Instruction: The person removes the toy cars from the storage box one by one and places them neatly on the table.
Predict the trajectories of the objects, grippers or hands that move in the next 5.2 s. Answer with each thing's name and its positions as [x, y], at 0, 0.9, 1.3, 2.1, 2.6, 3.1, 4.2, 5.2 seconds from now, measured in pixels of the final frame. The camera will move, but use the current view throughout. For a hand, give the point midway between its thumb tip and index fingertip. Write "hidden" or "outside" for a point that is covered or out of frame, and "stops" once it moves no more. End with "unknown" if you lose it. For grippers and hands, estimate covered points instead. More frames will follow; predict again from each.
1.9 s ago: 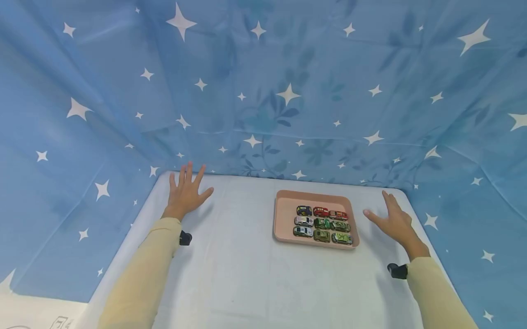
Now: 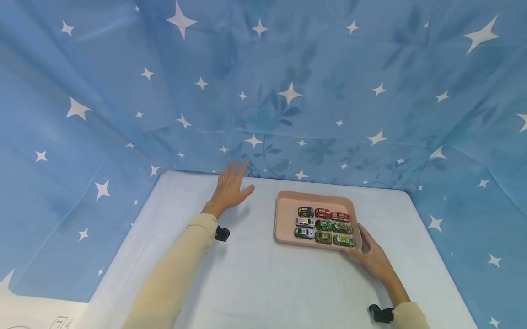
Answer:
red and white toy car: [341, 217] [341, 217] [341, 217] [341, 217] [343, 217] [342, 218] [291, 184] [259, 198]
left hand: [254, 173] [322, 186] [341, 193] [347, 217] [344, 222] [344, 221] [296, 185] [263, 200]

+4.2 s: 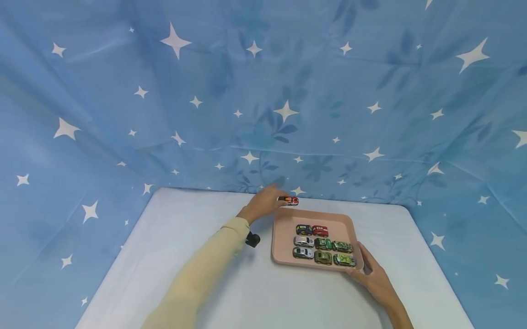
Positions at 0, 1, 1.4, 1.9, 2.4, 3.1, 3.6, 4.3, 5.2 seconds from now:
red and white toy car: [288, 200] [255, 214] [254, 219] [253, 221] stops
left hand: [294, 201] [260, 216] [258, 220] [257, 222] [256, 223] [259, 221] [272, 205] [305, 204] [350, 227]

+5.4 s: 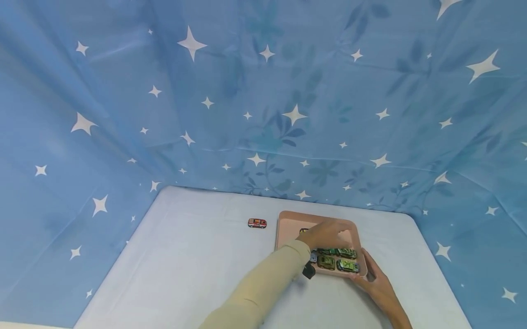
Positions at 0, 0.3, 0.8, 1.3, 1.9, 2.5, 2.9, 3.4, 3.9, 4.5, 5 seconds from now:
dark green patterned toy car: [346, 253] [346, 253] [346, 253] [348, 251] [349, 252] [341, 243] [328, 231] [304, 213] [282, 209] [259, 221] [255, 236]
left hand: [358, 239] [359, 244] [360, 254] [355, 256] [354, 255] [348, 248] [335, 233] [311, 215] [289, 212] [266, 223] [261, 237]

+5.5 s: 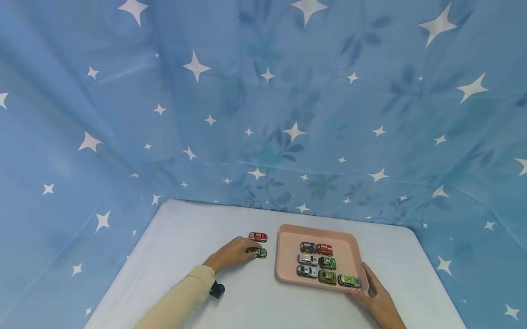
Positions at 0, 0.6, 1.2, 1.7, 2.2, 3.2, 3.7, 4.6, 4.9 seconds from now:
left hand: [262, 254] [262, 253] [266, 247] [292, 241] [322, 249] [356, 269] [359, 279] [356, 287] [357, 287]

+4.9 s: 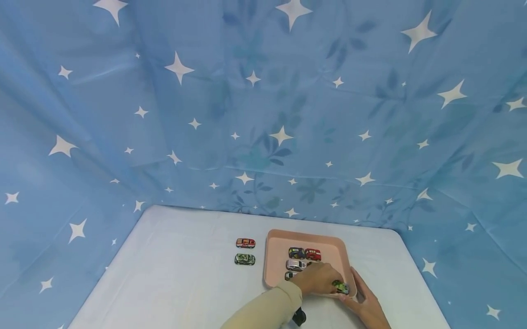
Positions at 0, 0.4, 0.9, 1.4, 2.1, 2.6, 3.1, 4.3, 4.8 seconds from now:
lime green toy car: [340, 286] [341, 286] [337, 278] [317, 267] [274, 255] [248, 261] [241, 277] stops
left hand: [346, 292] [346, 290] [343, 282] [323, 269] [280, 258] [253, 263] [245, 279] [250, 267] [256, 255]

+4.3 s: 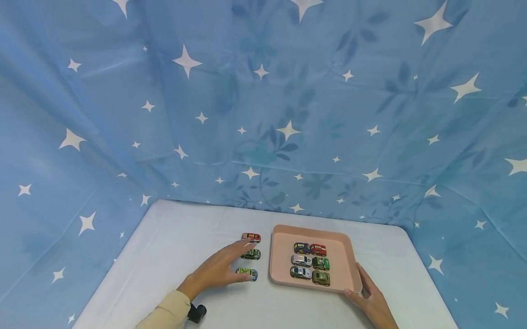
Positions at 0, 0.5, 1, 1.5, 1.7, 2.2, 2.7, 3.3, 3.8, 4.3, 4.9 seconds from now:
red toy car: [319, 249] [319, 249] [319, 249] [319, 249] [319, 249] [319, 249] [319, 249] [321, 249] [321, 249] [320, 246] [310, 240]
left hand: [256, 262] [262, 250] [292, 237] [316, 231] [323, 231] [335, 237] [335, 247] [329, 254] [328, 253] [329, 250] [318, 242]

